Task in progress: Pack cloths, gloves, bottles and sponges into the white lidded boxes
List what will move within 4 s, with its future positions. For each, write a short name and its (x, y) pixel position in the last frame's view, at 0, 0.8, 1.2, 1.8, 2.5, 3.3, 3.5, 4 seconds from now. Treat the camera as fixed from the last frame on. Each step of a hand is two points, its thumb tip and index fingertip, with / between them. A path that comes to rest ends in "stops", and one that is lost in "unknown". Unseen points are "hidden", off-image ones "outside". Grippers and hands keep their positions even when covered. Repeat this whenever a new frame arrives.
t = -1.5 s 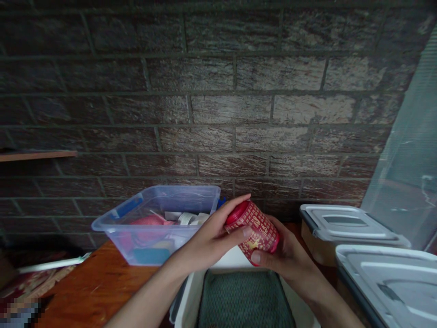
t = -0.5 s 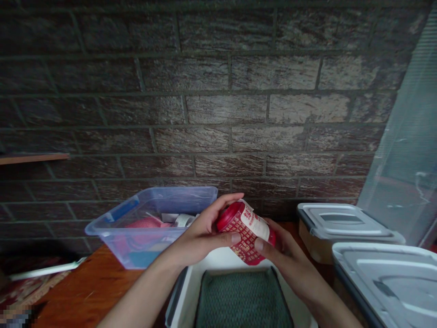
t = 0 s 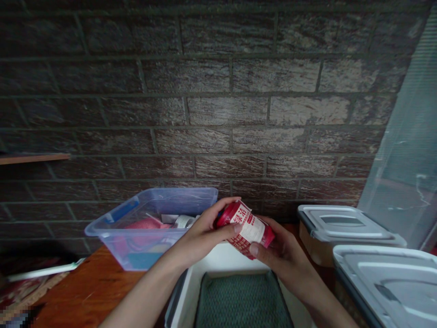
red roll of bags with a printed label: (245, 229) (247, 230) (252, 235) (255, 239) (253, 233) (253, 234) (256, 235) (255, 239)
left hand: (243, 226)/(243, 200) (252, 240)/(243, 197) (245, 252)/(255, 206) (243, 252)/(263, 215) (252, 251)/(259, 208) (258, 258)/(256, 206) (260, 257)/(256, 206) (255, 239)/(254, 204)
right hand: (254, 247)/(251, 220) (250, 259)/(248, 221) (250, 266)/(249, 216) (248, 266)/(253, 212) (249, 267)/(249, 216) (249, 274)/(247, 221) (251, 275)/(246, 229) (252, 255)/(245, 229)

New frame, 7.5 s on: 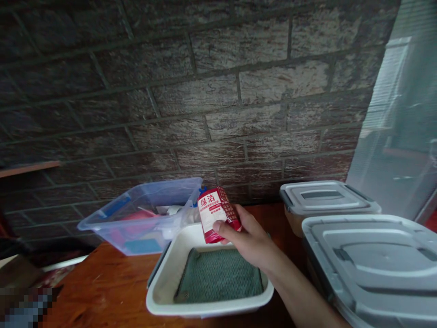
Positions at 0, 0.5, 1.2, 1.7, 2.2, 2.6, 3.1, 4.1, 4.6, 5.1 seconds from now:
red roll of bags with a printed label: (218, 215) (215, 214) (212, 211) (213, 211) (211, 213) (207, 215) (209, 211) (204, 217) (208, 217) (215, 228)
right hand: (215, 226)/(218, 213) (212, 230)/(216, 207) (220, 218)/(215, 202) (216, 223)/(214, 208) (211, 232)/(215, 205) (211, 229)/(211, 202) (208, 233)/(216, 202) (210, 237)/(221, 191) (223, 213)/(227, 197) (233, 198)/(220, 197)

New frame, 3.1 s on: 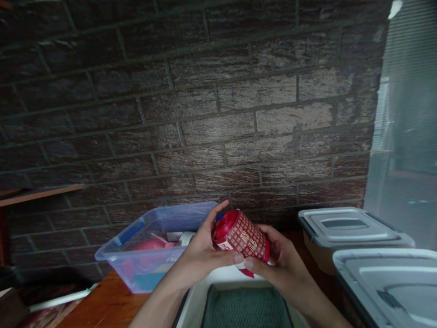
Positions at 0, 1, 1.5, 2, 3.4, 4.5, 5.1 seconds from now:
red roll of bags with a printed label: (242, 241) (239, 247) (241, 248) (253, 261) (245, 252) (237, 276) (242, 292)
left hand: (244, 257)/(229, 203) (239, 263)/(239, 228) (239, 258)/(239, 226) (267, 306)/(253, 229) (250, 272)/(250, 224) (224, 295)/(241, 249) (231, 311)/(249, 273)
right hand: (246, 267)/(247, 231) (249, 271)/(251, 219) (257, 243)/(255, 226) (267, 228)/(250, 226) (255, 257)/(257, 224) (254, 306)/(244, 246) outside/(245, 278)

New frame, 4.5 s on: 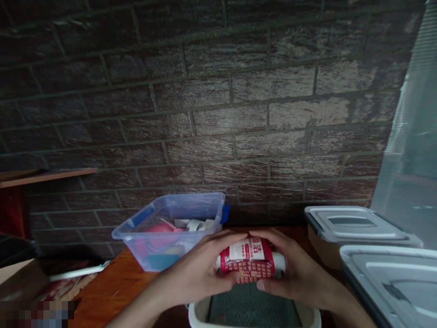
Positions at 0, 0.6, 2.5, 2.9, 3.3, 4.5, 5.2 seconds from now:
red roll of bags with a printed label: (248, 260) (249, 275) (248, 270) (250, 279) (249, 277) (252, 285) (256, 277)
left hand: (235, 276)/(252, 236) (239, 291)/(257, 259) (234, 291)/(249, 236) (227, 285)/(248, 246) (226, 277)/(247, 246) (226, 301)/(245, 269) (228, 284)/(251, 266)
right hand: (263, 288)/(254, 234) (267, 309)/(253, 263) (264, 277)/(260, 266) (264, 283)/(262, 269) (266, 279)/(261, 269) (268, 296)/(259, 269) (274, 292)/(260, 266)

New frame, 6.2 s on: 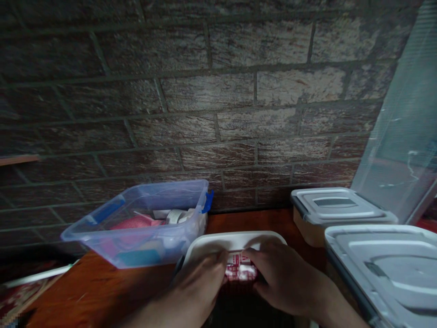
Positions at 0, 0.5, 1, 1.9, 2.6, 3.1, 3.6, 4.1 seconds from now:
left hand: (210, 287)/(233, 262) (212, 286)/(231, 257) (220, 290)/(227, 258) (219, 295)/(233, 253) (228, 296)/(232, 245) (225, 282)/(228, 252) (178, 294)/(184, 292) (157, 211)/(156, 214)
right hand: (258, 283)/(244, 259) (259, 280)/(246, 258) (260, 277)/(247, 255) (261, 280)/(248, 258) (259, 281)/(249, 257) (252, 274)/(247, 243) (220, 259)/(222, 242) (176, 195)/(183, 195)

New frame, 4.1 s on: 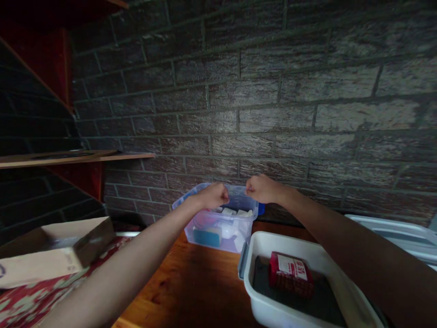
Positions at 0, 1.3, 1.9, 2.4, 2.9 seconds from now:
left hand: (230, 202)/(227, 204) (228, 205)/(224, 204) (213, 208)/(213, 204) unknown
right hand: (247, 192)/(249, 194) (245, 212)/(244, 207) (243, 213)/(243, 208) stops

